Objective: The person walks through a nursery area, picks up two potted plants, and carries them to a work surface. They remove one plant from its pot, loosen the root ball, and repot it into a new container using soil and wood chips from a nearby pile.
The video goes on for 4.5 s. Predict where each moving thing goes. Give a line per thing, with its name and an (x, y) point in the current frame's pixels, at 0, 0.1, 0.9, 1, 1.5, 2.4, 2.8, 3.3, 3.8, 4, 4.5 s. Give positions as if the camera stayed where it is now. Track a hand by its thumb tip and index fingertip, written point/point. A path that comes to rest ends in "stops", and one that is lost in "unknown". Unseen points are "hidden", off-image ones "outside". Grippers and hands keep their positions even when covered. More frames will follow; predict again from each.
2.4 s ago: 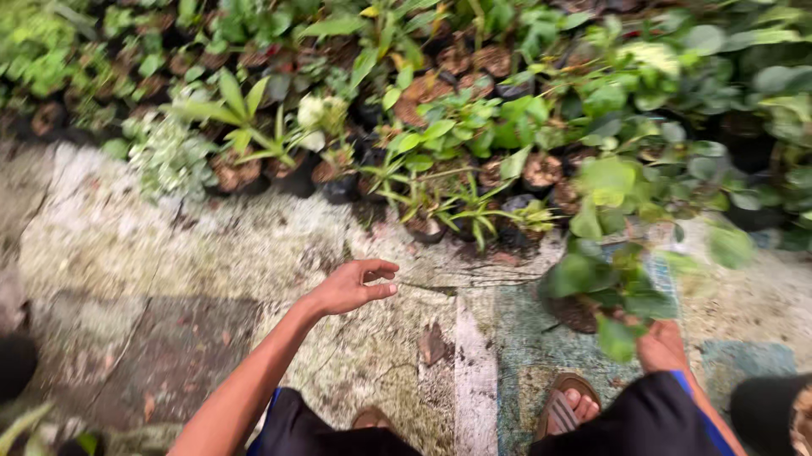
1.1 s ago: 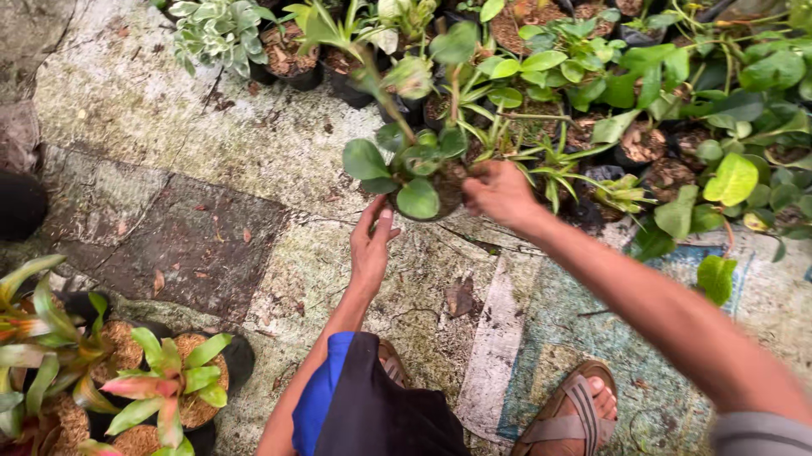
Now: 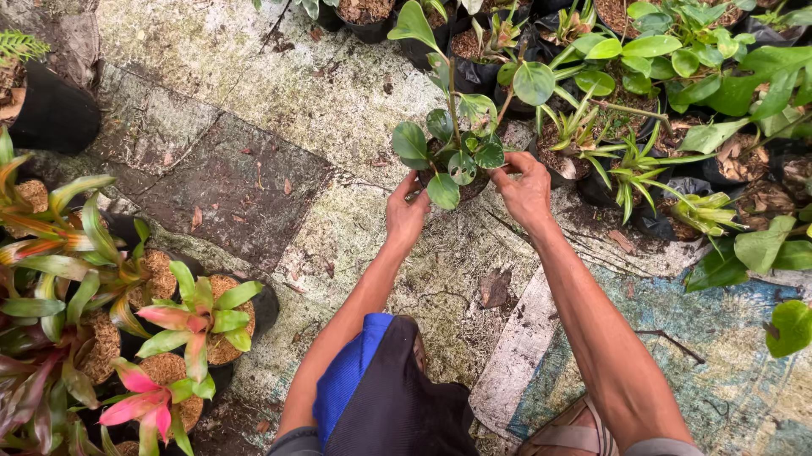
round-leaved tall plant in black pot: (454, 155) (455, 156) (452, 156) (452, 155) (445, 157) (366, 111) (371, 121) stops
left hand: (430, 189)/(414, 162) (430, 190)/(414, 163) (430, 189)/(416, 166) (429, 184)/(417, 163) (421, 182)/(421, 170) (345, 135)/(351, 131) (343, 135)/(347, 138) (376, 184)/(377, 185) (380, 195)/(379, 187) (403, 185)/(403, 173) (517, 257)/(516, 234)
right hand: (489, 169)/(489, 159) (485, 175)/(490, 158) (505, 190)/(506, 190) (498, 228)/(490, 221) (486, 189)/(485, 164) (656, 341)/(644, 300) (665, 368)/(665, 340) outside outside outside outside

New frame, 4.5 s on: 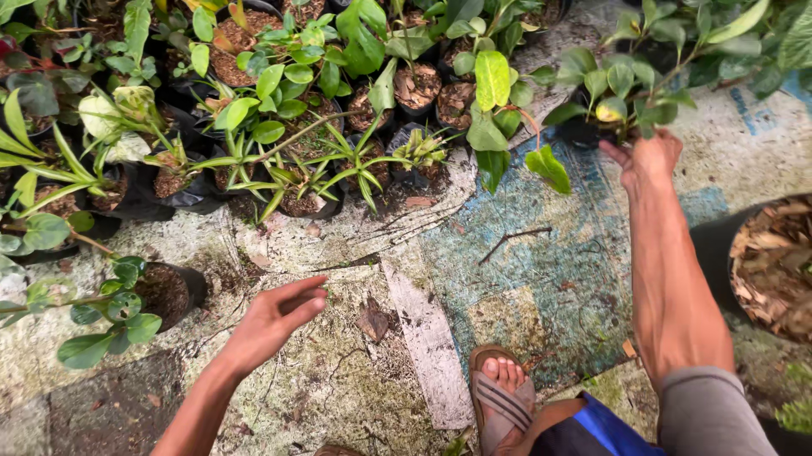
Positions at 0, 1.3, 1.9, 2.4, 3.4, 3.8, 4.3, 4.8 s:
dark green plant with a yellow leaf in black polybag: (609, 101) (351, 250) (361, 253) (361, 260) (359, 264) (315, 276) (231, 279) (222, 280)
left hand: (323, 304)/(325, 278) (339, 254)/(328, 239) (349, 261)/(341, 247) (357, 267)/(346, 252) (352, 276)/(340, 262) (311, 288)/(300, 274) (227, 297)/(221, 285) (344, 357)/(347, 347)
right hand: (637, 95)/(632, 100) (390, 262)/(398, 250) (370, 288)/(377, 246) (358, 282)/(361, 243) (376, 269)/(375, 251) (325, 277)/(324, 260) (260, 281)/(254, 246) (609, 93)/(607, 92)

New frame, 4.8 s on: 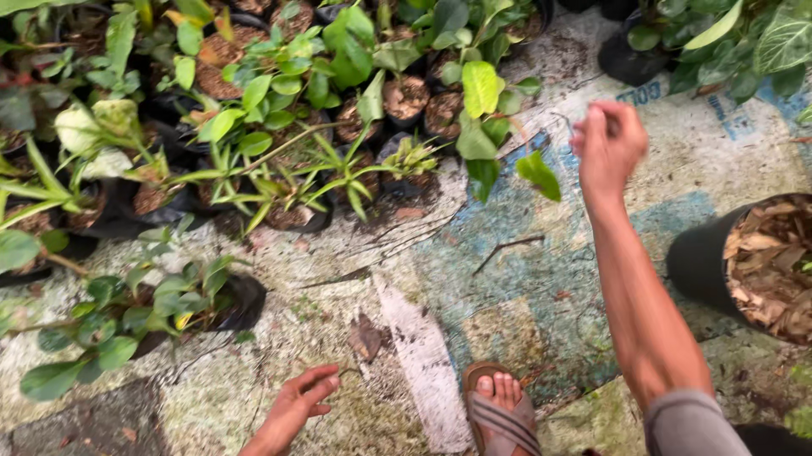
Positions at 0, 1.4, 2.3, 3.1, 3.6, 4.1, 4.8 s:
light green long-stemmed plant with root ball: hidden (504, 41) (517, 46) (577, 24) (545, 40) (548, 44) (550, 50)
small black plastic pot: hidden (553, 61) (553, 61) (553, 61) (553, 61) (553, 61) (548, 79)
left hand: (334, 378)/(337, 368) (364, 397)/(364, 379) (370, 389)/(369, 373) (366, 390)/(366, 374) (368, 391)/(369, 374) (371, 390)/(371, 372) (372, 383)/(372, 366)
right hand: (595, 101)/(593, 100) (572, 66)/(608, 11) (541, 58)/(543, 26) (594, 29)/outside (599, 38)/(593, 7) unknown

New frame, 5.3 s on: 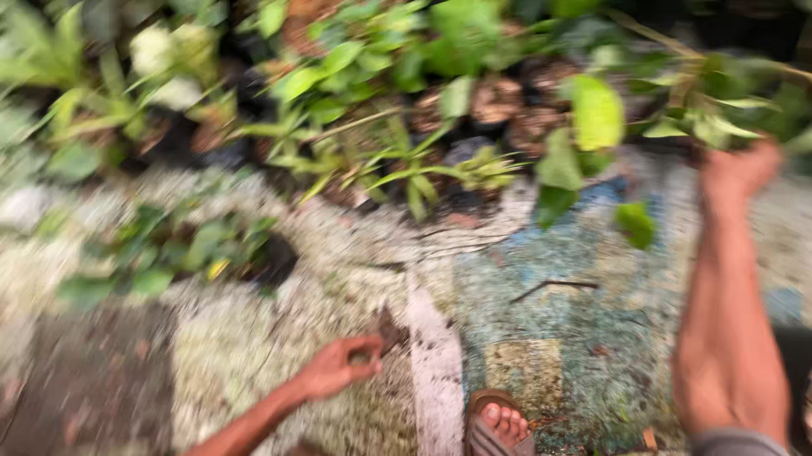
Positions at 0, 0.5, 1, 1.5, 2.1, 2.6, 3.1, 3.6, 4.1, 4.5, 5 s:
dark green plant with a yellow leaf in black polybag: (241, 251) (241, 251) (241, 251) (252, 238) (260, 257) (192, 348) hidden hidden hidden hidden hidden
light green long-stemmed plant with root ball: (704, 104) (640, 67) (546, 13) (473, 275) (457, 258) (557, 235) hidden hidden hidden hidden hidden
small black plastic pot: (691, 137) (590, 192) (480, 251) (362, 316) (351, 285) (346, 248) hidden hidden hidden hidden hidden
left hand: (381, 367)/(383, 339) (307, 345)/(307, 321) (293, 331)/(298, 307) (266, 266)/(247, 264) (269, 280)/(264, 264) (232, 386)/(232, 365) unknown

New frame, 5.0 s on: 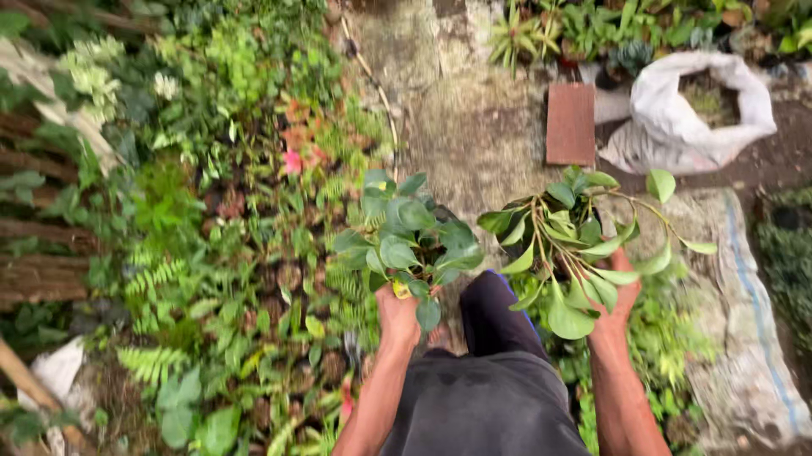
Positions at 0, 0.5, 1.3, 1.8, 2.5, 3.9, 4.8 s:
dark green plant with a yellow leaf in black polybag: (409, 243) outside outside outside outside outside outside
light green long-stemmed plant with root ball: (565, 238) outside outside outside outside outside outside
small black plastic pot: (539, 238) outside outside outside outside outside outside
left hand: (421, 282)/(420, 277) (425, 40)/(420, 31) outside outside outside outside outside
right hand: (583, 260)/(596, 244) outside outside outside outside outside outside

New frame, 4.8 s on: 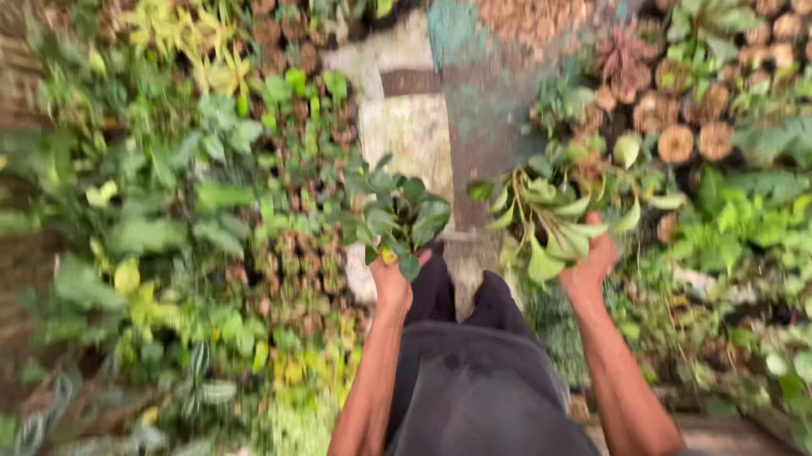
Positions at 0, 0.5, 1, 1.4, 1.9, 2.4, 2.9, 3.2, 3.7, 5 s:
dark green plant with a yellow leaf in black polybag: (396, 222) outside (393, 43) stops
light green long-stemmed plant with root ball: (548, 213) (501, 65) (469, 32) (463, 35) (468, 12) (453, 5) (433, 3) (435, 2) (437, 6) (445, 6)
small black plastic pot: (539, 218) (494, 68) (462, 38) (462, 43) (462, 35) stops
left hand: (408, 246)/(401, 232) (401, 115)/(396, 105) (381, 106)/(379, 101) (390, 113)/(387, 115) (441, 63)/(442, 56) (453, 15)/(452, 10) (434, 18)/(429, 10) (435, 21)/(429, 12) (438, 22)/(434, 14) (442, 21)/(443, 19)
right hand: (569, 222)/(571, 221) (510, 80)/(517, 72) (479, 43)/(481, 35) (469, 50)/(480, 34) (478, 27)/(482, 22) (469, 25)/(471, 16) (471, 39)/(466, 31) (468, 38)/(466, 35) (499, 39)/(497, 35) (488, 37)/(488, 33)

